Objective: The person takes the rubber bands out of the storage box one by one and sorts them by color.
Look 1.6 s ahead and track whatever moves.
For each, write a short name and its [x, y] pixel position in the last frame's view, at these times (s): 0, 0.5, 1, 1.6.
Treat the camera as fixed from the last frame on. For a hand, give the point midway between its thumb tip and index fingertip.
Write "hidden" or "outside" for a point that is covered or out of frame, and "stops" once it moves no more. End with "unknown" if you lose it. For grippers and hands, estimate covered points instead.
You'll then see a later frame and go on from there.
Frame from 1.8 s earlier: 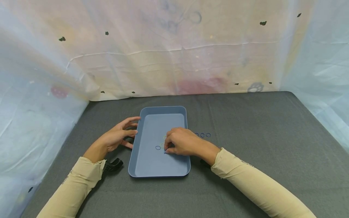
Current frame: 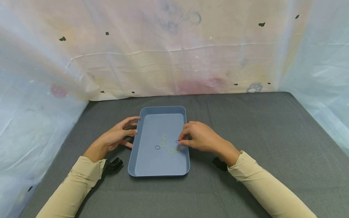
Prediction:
blue rubber band: [178, 141] [187, 140] [196, 136] [205, 135]
right hand: [177, 145] [186, 142] [196, 140] [205, 138]

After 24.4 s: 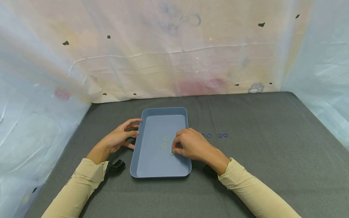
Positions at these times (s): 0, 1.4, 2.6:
yellow rubber band: [173, 152] [182, 147] hidden
right hand: [171, 153] [181, 149] unknown

